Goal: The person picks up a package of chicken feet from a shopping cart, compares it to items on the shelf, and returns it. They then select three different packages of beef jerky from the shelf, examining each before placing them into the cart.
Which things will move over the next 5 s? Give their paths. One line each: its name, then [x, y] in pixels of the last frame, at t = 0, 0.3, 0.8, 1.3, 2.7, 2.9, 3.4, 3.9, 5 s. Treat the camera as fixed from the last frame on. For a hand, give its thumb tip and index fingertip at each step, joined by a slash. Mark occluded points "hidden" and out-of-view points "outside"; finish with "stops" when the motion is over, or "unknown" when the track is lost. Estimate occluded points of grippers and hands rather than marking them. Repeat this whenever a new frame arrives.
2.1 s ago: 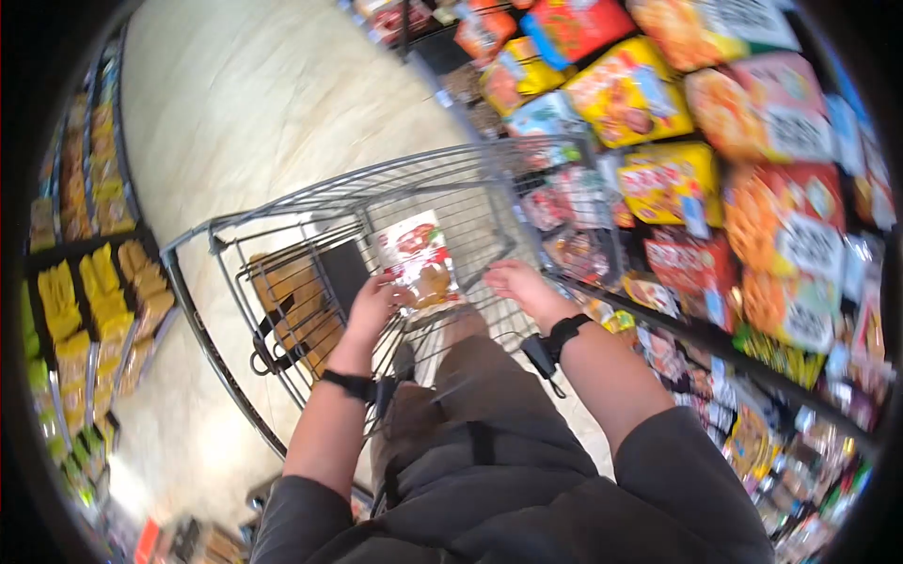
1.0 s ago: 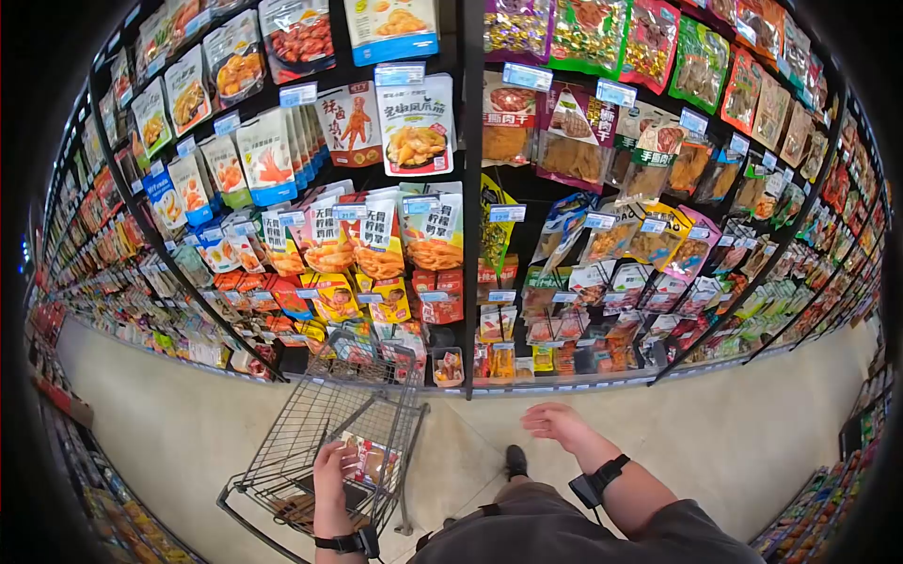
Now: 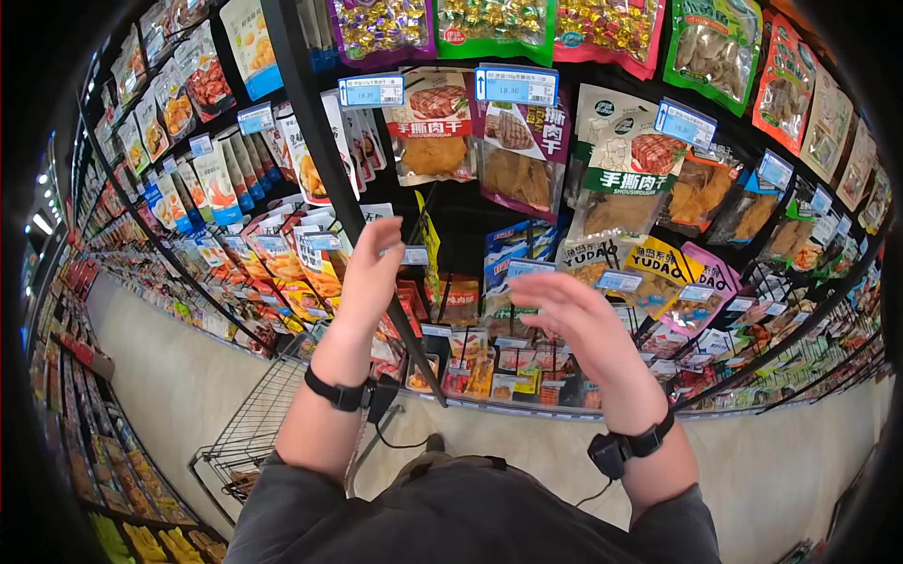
red and cream jerky package: [430, 128] [430, 128] [435, 127] [442, 122] [424, 162] [416, 173] [410, 178] [413, 180] [419, 204]
left hand: [400, 247]/[400, 223] [408, 175]/[389, 160] [416, 131]/[390, 130] [419, 132]/[392, 127] [402, 184]/[375, 163] [380, 199]/[361, 173] [336, 215]/[346, 183] [315, 236]/[324, 189] [336, 276]/[333, 227]
right hand: [550, 306]/[526, 281] [503, 214]/[487, 193] [450, 155]/[456, 133] [454, 141]/[474, 128] [466, 167]/[459, 163] [470, 166]/[457, 163] [479, 157]/[466, 153] [491, 151]/[480, 149] [505, 197]/[489, 191]

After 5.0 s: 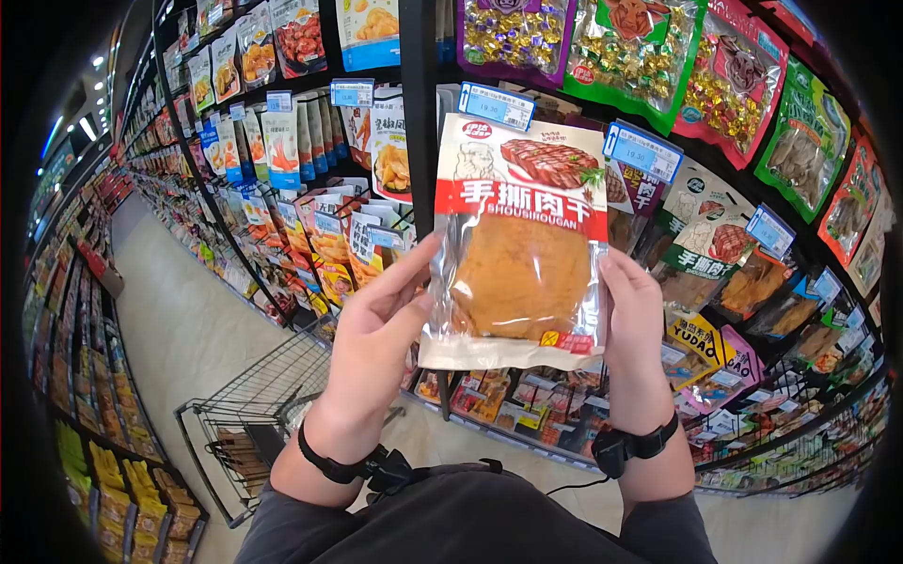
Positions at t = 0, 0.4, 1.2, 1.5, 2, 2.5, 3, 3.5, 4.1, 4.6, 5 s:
red and cream jerky package: [518, 240] [486, 315] [278, 352] [225, 376] [208, 399] [254, 416] [308, 434] [317, 437] [316, 436] [302, 429] [306, 430]
left hand: [432, 302]/[435, 244] [414, 348]/[417, 322] [248, 395]/[243, 366] [204, 412]/[200, 389] [194, 431]/[188, 414] [240, 437]/[239, 431] [291, 443]/[294, 448] [302, 445]/[304, 452] [305, 444]/[306, 451] [287, 428]/[293, 431] [222, 424]/[228, 420]
right hand: [605, 260]/[588, 247] [560, 335]/[549, 329] [286, 389]/[289, 377] [229, 403]/[233, 395] [213, 416]/[216, 410] [260, 416]/[261, 413] [319, 433]/[322, 433] [327, 433]/[333, 433] [326, 431]/[333, 431] [316, 426]/[322, 423] [303, 409]/[304, 411]

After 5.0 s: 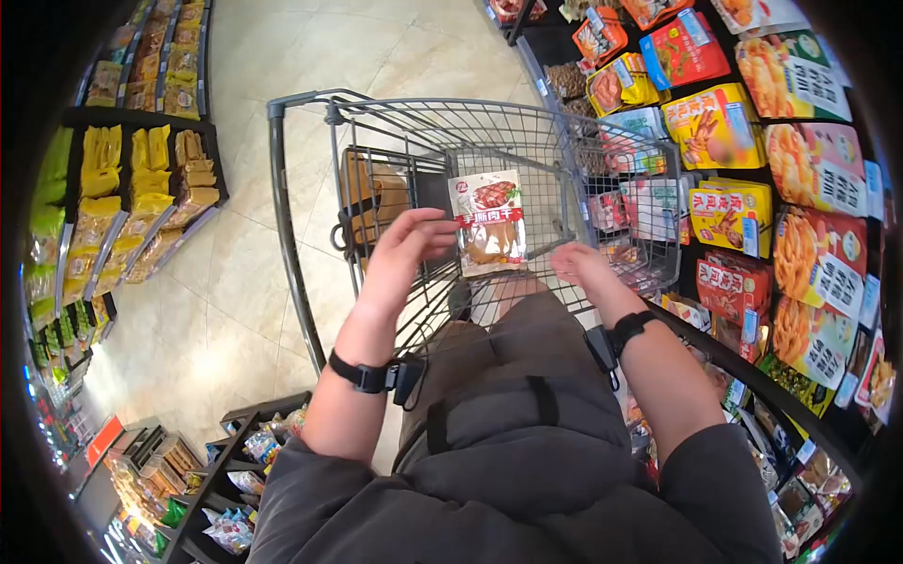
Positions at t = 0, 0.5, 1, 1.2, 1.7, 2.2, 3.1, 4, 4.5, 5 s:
purple jerky package: [828, 472] [828, 472] [828, 472] [828, 472] [828, 472] [828, 472] [833, 468] [824, 469] [820, 473] [810, 500]
left hand: [430, 227]/[442, 214] [323, 300]/[338, 279] [418, 314]/[435, 296] [534, 315]/[549, 296] [710, 465]/[714, 458] [723, 504]/[729, 500] [822, 485]/[839, 464] [824, 475]/[838, 458] [814, 493]/[819, 484] [807, 524]/[814, 512]
right hand: [565, 253]/[558, 248] [641, 339]/[632, 330] [652, 400]/[646, 388] [657, 434]/[653, 424] [631, 514]/[631, 507] [654, 546]/[658, 536] [795, 514]/[805, 504] [797, 503]/[806, 497] [790, 509]/[794, 503] [781, 539]/[785, 534]

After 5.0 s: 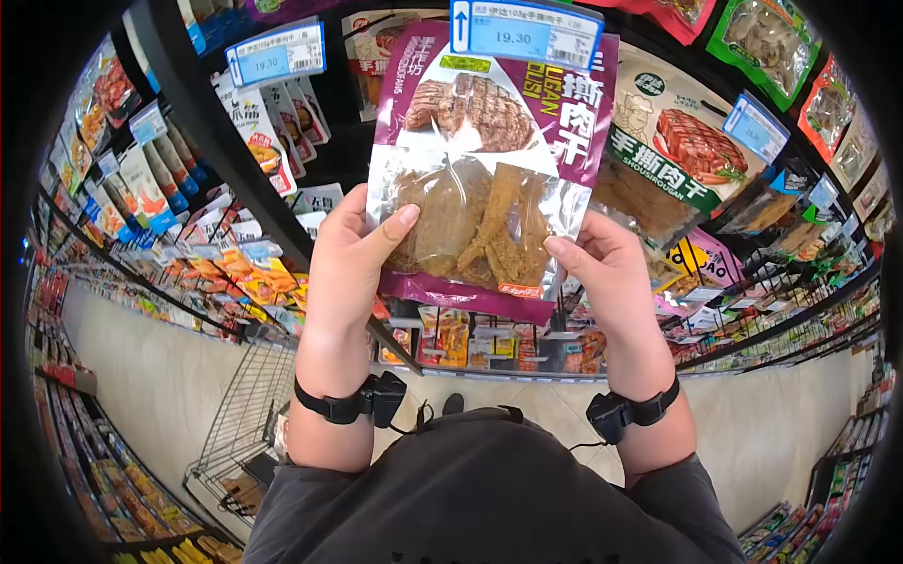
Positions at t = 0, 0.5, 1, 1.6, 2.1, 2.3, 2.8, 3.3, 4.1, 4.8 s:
purple jerky package: [487, 166] [480, 254] [400, 375] [256, 449] [207, 478] [207, 483] [216, 452] [265, 416] [316, 406] [309, 401]
left hand: [415, 209]/[414, 186] [420, 366]/[407, 300] [376, 460]/[354, 421] [261, 510]/[248, 488] [213, 526]/[213, 515] [210, 526]/[207, 516] [213, 489]/[211, 479] [258, 443]/[264, 440] [307, 422]/[314, 427] [294, 415]/[303, 420]
right hand: [550, 241]/[545, 228] [586, 325]/[571, 303] [480, 429]/[463, 405] [305, 479]/[299, 469] [236, 487]/[237, 486] [233, 484]/[234, 484] [232, 445]/[232, 434] [271, 404]/[276, 399] [321, 394]/[329, 391] [322, 389]/[327, 385]

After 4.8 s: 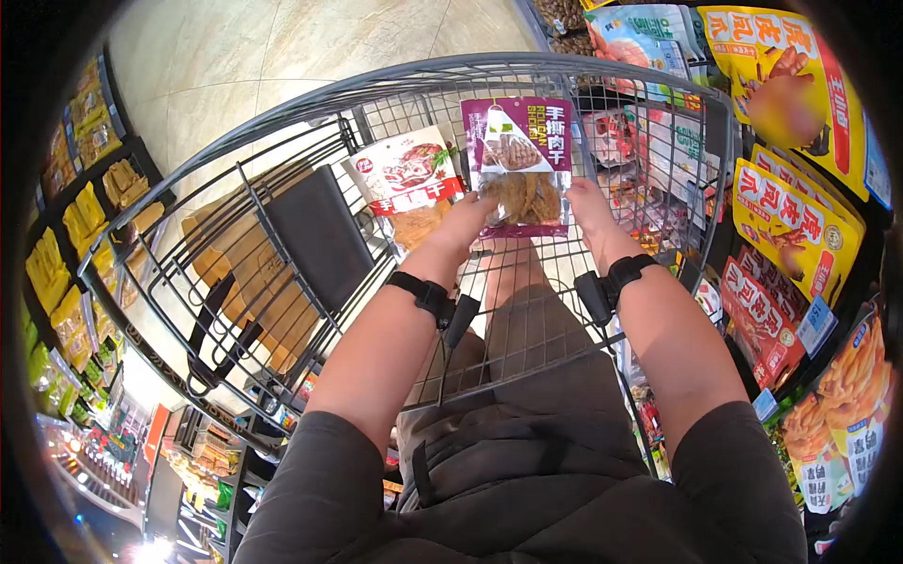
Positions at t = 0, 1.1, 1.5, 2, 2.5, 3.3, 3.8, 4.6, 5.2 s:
left hand: [496, 204]/[480, 193] [275, 435]/[277, 412] [284, 461]/[287, 442] [327, 443]/[335, 428] [450, 489]/[461, 473] [633, 521]/[639, 511] outside outside/[753, 563] outside
right hand: [565, 192]/[568, 181] [631, 373]/[625, 346] [637, 453]/[639, 436] [626, 484]/[628, 471] [618, 503]/[620, 494] [597, 516]/[600, 510] [627, 537]/[632, 533] outside outside

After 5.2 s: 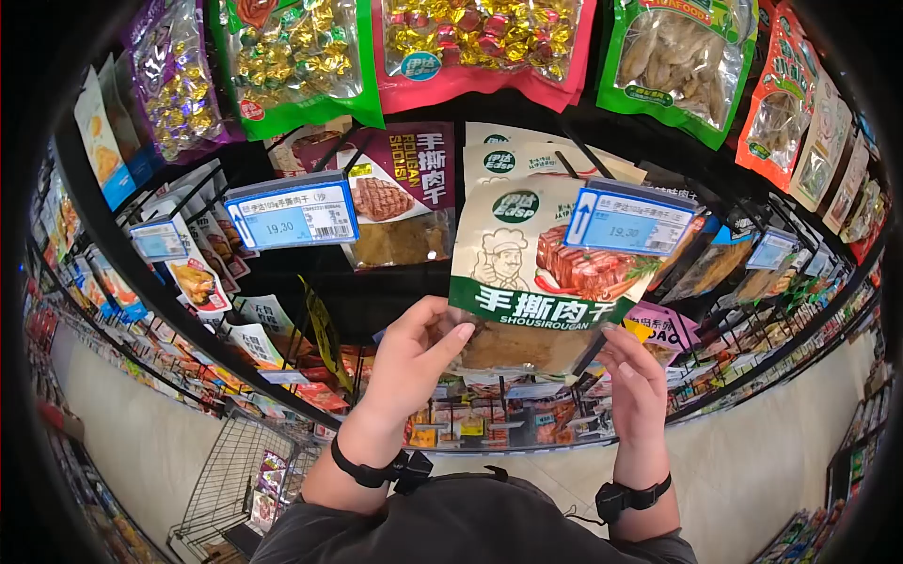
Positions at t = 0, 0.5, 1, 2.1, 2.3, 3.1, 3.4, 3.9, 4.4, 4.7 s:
green and cream jerky package: [543, 282] [526, 279] [485, 401] outside outside outside [204, 530] [240, 481] [282, 480] [282, 481]
left hand: [467, 330]/[466, 318] [445, 315]/[441, 297] [404, 447]/[400, 430] outside outside outside [211, 558]/[213, 552] [247, 507]/[251, 508] [290, 501]/[297, 505] [284, 501]/[291, 505]
right hand: [623, 368]/[612, 330] [626, 371]/[613, 311] [597, 452]/[576, 402] outside/[336, 552] outside [243, 557]/[244, 551] [224, 516]/[226, 516] [253, 474]/[258, 475] [287, 473]/[290, 475] [288, 475]/[296, 475]

